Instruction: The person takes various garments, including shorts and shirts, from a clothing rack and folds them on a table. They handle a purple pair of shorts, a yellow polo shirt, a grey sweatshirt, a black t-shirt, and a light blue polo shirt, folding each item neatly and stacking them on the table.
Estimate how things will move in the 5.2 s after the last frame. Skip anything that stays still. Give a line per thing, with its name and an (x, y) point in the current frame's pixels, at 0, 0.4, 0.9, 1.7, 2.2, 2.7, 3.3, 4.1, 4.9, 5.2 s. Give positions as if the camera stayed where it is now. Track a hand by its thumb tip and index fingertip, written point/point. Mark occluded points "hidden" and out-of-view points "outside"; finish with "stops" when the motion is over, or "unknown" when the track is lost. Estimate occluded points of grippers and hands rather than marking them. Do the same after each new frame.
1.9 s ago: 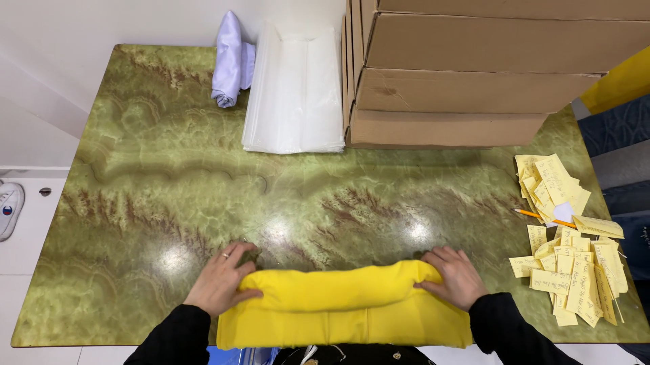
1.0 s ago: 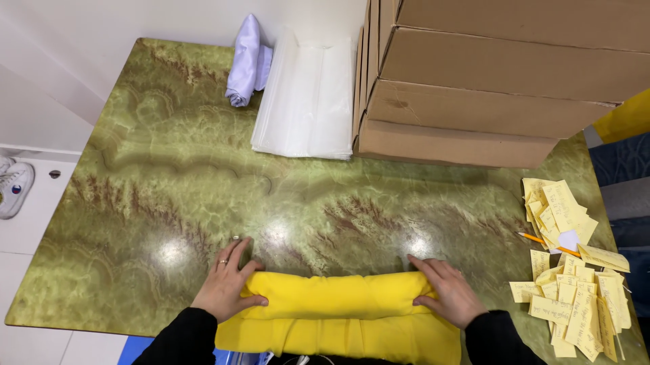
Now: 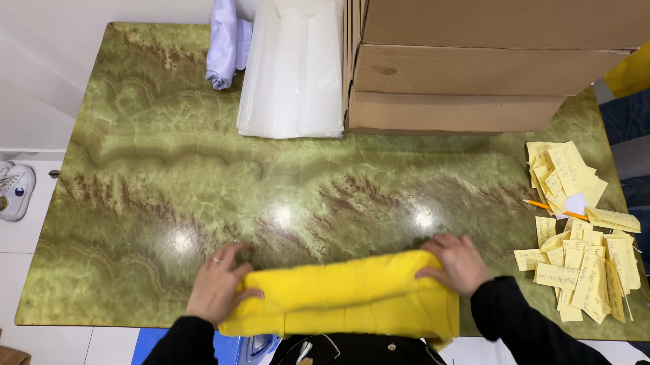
yellow polo shirt: (340, 295) (337, 267) (334, 269) (340, 278) (352, 278) (351, 281) (348, 292) (355, 258) (413, 246) (422, 216)
left hand: (264, 292)/(249, 275) (237, 228)/(222, 224) (232, 264)/(220, 269) (229, 315)/(214, 326) (284, 249)/(261, 218) (253, 268)/(263, 261) (284, 302)/(282, 265) (293, 302)/(282, 278) (392, 234)/(407, 234) (442, 233)/(450, 204)
right hand: (416, 278)/(421, 252) (435, 227)/(443, 211) (436, 257)/(447, 262) (455, 300)/(468, 313) (432, 240)/(429, 214) (437, 266)/(431, 244) (421, 275)/(411, 252) (447, 254)/(438, 238) (396, 237)/(371, 244) (416, 225)/(399, 235)

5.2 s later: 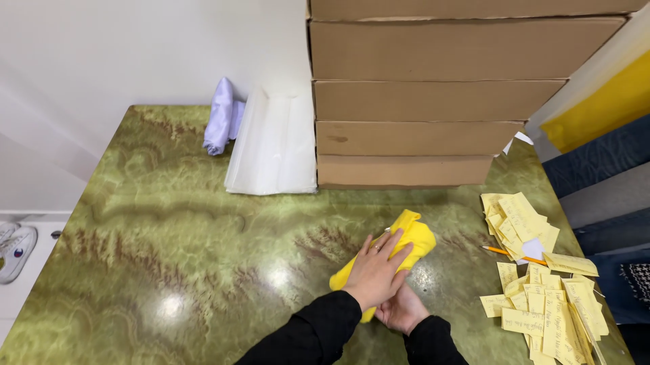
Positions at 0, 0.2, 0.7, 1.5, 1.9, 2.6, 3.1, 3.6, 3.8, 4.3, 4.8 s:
yellow polo shirt: (391, 259) (387, 254) (327, 265) (161, 155) (184, 114) (201, 116) stops
left hand: (406, 273)/(410, 245) (401, 267)/(401, 236) (357, 307)/(341, 260) (190, 195)/(160, 156) (207, 154)/(194, 115) (208, 130)/(208, 110) (314, 142)/(333, 133) outside unknown
right hand: (390, 269)/(375, 280) (396, 288)/(390, 300) (346, 263)/(340, 266) (217, 180)/(218, 177) (212, 125)/(208, 105) (225, 134)/(222, 126) (400, 168)/(393, 160) outside unknown

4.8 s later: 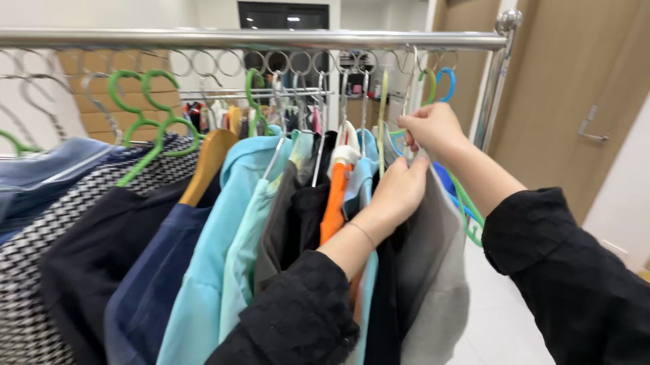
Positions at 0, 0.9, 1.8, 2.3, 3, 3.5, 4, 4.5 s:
grey t-shirt with black logo: (437, 274) (440, 335) (424, 301) outside outside outside hidden hidden
silver wire hanger: (408, 140) (485, 200) (425, 172) (402, 193) hidden hidden hidden hidden
left hand: (427, 154)/(413, 166) (454, 264)/(430, 283) (436, 251)/(429, 264) (451, 352)/outside outside outside unknown
right hand: (398, 124)/(402, 135) (431, 189)/(452, 188) (405, 133)/(411, 141) outside outside unknown

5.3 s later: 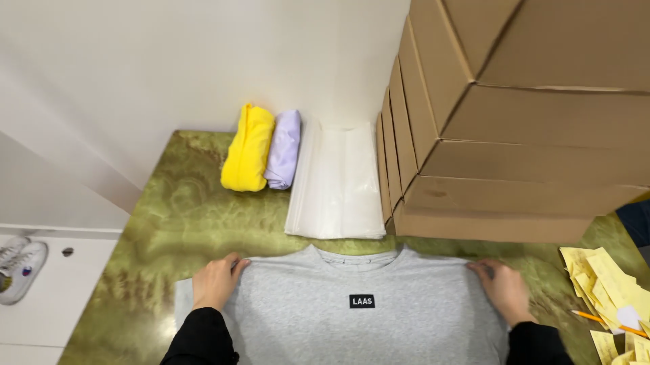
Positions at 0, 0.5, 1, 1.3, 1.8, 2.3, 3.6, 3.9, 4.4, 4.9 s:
grey t-shirt with black logo: (361, 314) (362, 336) (368, 345) (371, 346) (369, 347) (365, 343) (368, 360) (365, 355) outside outside
left hand: (247, 260)/(237, 270) (183, 339)/(172, 329) (182, 311)/(184, 313) (289, 322)/(289, 309) (288, 303)/(275, 277) (265, 276)/(252, 269) (250, 297)/(250, 285) (269, 316)/(261, 303) (260, 343)/(255, 345) outside
right hand: (470, 266)/(476, 266) (532, 327)/(536, 315) (538, 329)/(560, 345) (532, 328)/(545, 332) (476, 302)/(478, 306) (459, 275)/(470, 272) (488, 315)/(483, 300) (457, 310)/(450, 300) (471, 345)/(474, 344) (485, 355)/(474, 345)

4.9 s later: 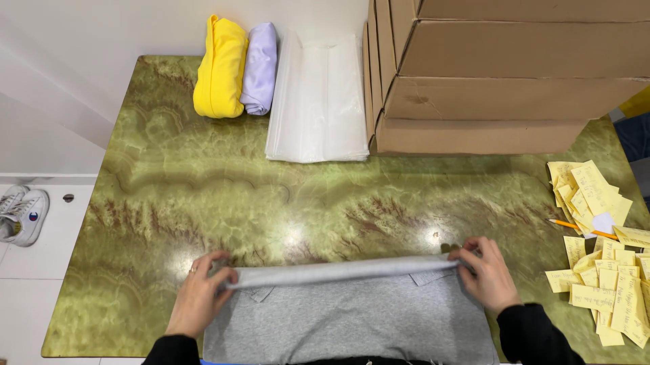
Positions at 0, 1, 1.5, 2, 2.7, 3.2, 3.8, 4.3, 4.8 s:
grey t-shirt with black logo: (347, 304) (347, 334) (344, 325) (348, 334) (339, 342) (337, 341) (339, 325) (331, 317) (326, 325)
left hand: (235, 291)/(232, 283) (247, 342)/(238, 334) (234, 319)/(226, 307) (233, 347)/(230, 317) (229, 353)/(218, 309) (230, 353)/(213, 345) (228, 337)/(215, 321) (233, 334)/(224, 313) (219, 357)/(218, 328)
right hand: (461, 265)/(451, 257) (457, 328)/(460, 314) (466, 302)/(460, 286) (452, 329)/(451, 300) (450, 336)/(460, 303) (447, 329)/(461, 324) (443, 323)/(455, 302) (438, 306)/(438, 287) (428, 322)/(430, 286)

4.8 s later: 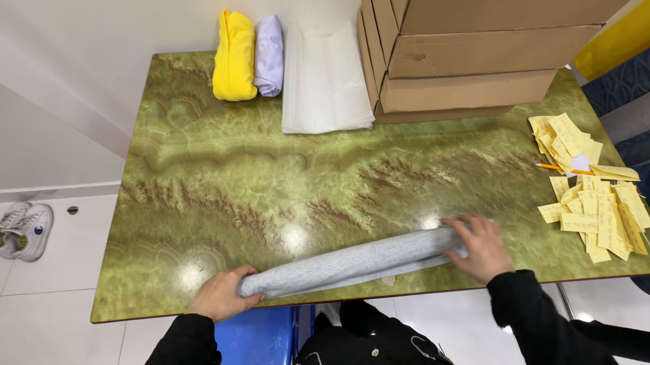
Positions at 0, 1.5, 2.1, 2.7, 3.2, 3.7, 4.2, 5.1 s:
grey t-shirt with black logo: (355, 264) (489, 240) (440, 233) (221, 144) (202, 58) (207, 43) (199, 49) hidden
left hand: (263, 298)/(258, 277) (452, 242)/(438, 241) (426, 254)/(393, 230) (225, 160)/(219, 160) (205, 67)/(206, 74) (222, 74)/(220, 61) (291, 89)/(282, 56) outside
right hand: (445, 254)/(443, 221) (459, 257)/(418, 243) (445, 230)/(443, 229) (294, 148)/(288, 142) (305, 92)/(301, 91) (331, 88)/(327, 86) (413, 77)/(409, 73) outside

